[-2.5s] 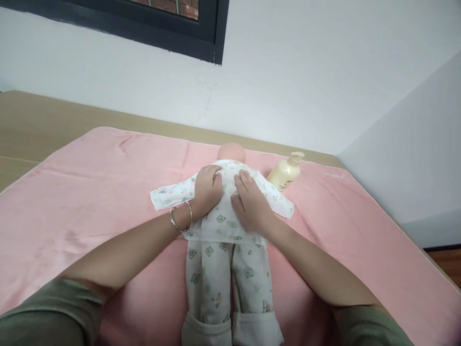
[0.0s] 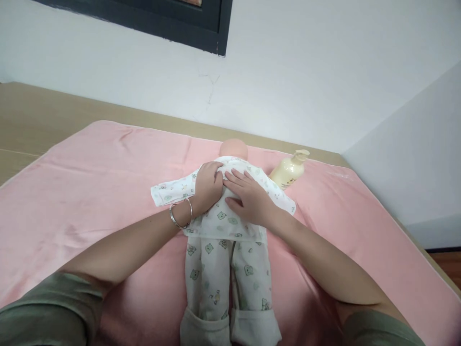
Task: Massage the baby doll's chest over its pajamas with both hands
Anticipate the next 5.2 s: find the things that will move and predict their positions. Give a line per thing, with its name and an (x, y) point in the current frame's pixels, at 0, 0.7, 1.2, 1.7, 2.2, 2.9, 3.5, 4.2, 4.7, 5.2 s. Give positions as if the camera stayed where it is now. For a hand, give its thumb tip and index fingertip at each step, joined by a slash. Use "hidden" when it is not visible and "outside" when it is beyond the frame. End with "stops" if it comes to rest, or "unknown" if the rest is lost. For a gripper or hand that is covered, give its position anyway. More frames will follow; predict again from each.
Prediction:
left hand: (218, 172)/(224, 166) (218, 171)/(225, 166) (218, 171)/(225, 166) (218, 172)/(224, 166) (219, 172)/(225, 166) (223, 172)/(227, 166) (228, 169)/(228, 173) (239, 176)/(242, 170) (228, 176)/(233, 166) (225, 169)/(229, 165)
right hand: (229, 195)/(221, 180) (225, 195)/(219, 179) (226, 196)/(219, 180) (231, 193)/(219, 180) (235, 190)/(237, 170) (231, 186)/(221, 171) (228, 190)/(219, 171) (237, 183)/(231, 166) (240, 173)/(234, 160) (234, 191)/(228, 172)

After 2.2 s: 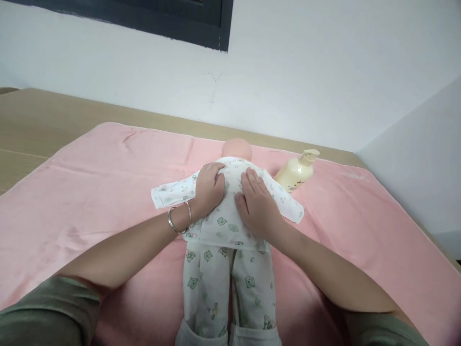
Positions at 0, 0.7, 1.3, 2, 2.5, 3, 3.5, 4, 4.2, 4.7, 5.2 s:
left hand: (220, 173)/(226, 167) (224, 174)/(228, 168) (229, 171)/(230, 175) (240, 179)/(243, 172) (229, 178)/(235, 167) (226, 171)/(231, 166) (227, 168)/(230, 171) (232, 177)/(233, 172) (228, 169)/(229, 171) (230, 174)/(232, 170) (230, 174)/(233, 166)
right hand: (237, 193)/(239, 171) (231, 189)/(221, 173) (228, 193)/(219, 173) (239, 186)/(233, 167) (242, 175)/(236, 161) (235, 194)/(229, 174) (231, 200)/(229, 177) (239, 184)/(245, 167) (235, 194)/(235, 176) (236, 188)/(241, 171) (236, 174)/(243, 160)

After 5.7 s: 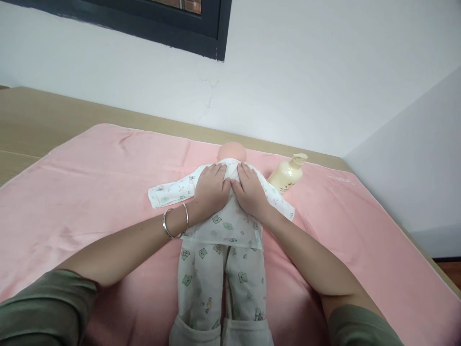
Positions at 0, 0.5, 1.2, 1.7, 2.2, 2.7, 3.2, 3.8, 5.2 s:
left hand: (225, 177)/(228, 170) (227, 176)/(229, 175) (221, 173)/(225, 173) (225, 180)/(231, 179) (225, 175)/(228, 170) (225, 176)/(228, 169) (226, 176)/(229, 168) (229, 185)/(229, 170) (227, 179)/(228, 176)
right hand: (232, 178)/(237, 163) (228, 191)/(231, 172) (228, 198)/(226, 178) (231, 192)/(231, 173) (233, 180)/(232, 165) (233, 181)/(232, 165) (233, 181)/(232, 165) (232, 180)/(232, 163) (234, 185)/(237, 169)

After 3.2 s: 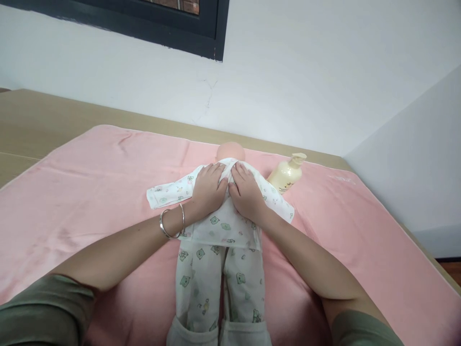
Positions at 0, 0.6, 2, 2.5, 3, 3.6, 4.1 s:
left hand: (224, 176)/(227, 168) (227, 185)/(227, 170) (226, 179)/(226, 176) (225, 182)/(224, 187) (225, 179)/(224, 173) (221, 173)/(227, 172) (222, 175)/(226, 167)
right hand: (231, 182)/(231, 165) (231, 180)/(231, 163) (232, 185)/(236, 169) (230, 179)/(237, 163) (234, 181)/(232, 168) (228, 196)/(224, 177) (234, 184)/(230, 166)

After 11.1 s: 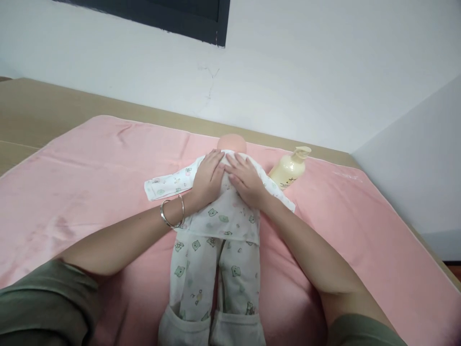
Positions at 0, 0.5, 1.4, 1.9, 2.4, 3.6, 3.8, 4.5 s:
left hand: (223, 162)/(227, 154) (220, 163)/(225, 156) (219, 164)/(228, 160) (221, 164)/(228, 160) (220, 164)/(228, 159) (224, 168)/(226, 161) (224, 170)/(225, 163) (229, 178)/(227, 169)
right hand: (228, 174)/(220, 163) (227, 181)/(218, 167) (222, 189)/(209, 177) (225, 185)/(227, 166) (224, 189)/(225, 168) (231, 178)/(234, 164) (232, 176)/(233, 162) (234, 172)/(236, 159)

